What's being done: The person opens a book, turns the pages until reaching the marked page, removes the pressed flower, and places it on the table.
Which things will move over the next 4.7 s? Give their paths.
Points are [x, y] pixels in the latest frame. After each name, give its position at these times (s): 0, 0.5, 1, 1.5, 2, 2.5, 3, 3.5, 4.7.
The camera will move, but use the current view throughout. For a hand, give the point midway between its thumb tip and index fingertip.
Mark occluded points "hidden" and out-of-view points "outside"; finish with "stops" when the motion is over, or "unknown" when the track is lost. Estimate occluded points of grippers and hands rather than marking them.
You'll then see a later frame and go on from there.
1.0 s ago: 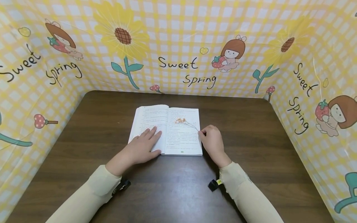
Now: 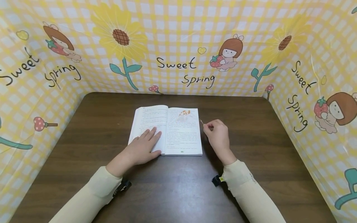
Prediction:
pressed orange flower sprig: [187, 113] [199, 111] [209, 113] [211, 117] [210, 119] stops
right hand: [199, 126] [208, 124] [219, 126] [221, 129] [219, 131] [218, 132] [218, 132] [217, 128] [202, 127]

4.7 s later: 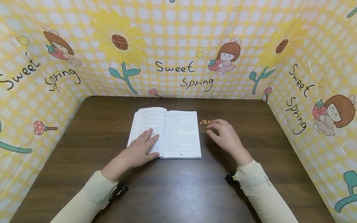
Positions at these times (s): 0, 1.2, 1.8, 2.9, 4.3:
left hand: [154, 144] [144, 137] [145, 136] [132, 131] [138, 128]

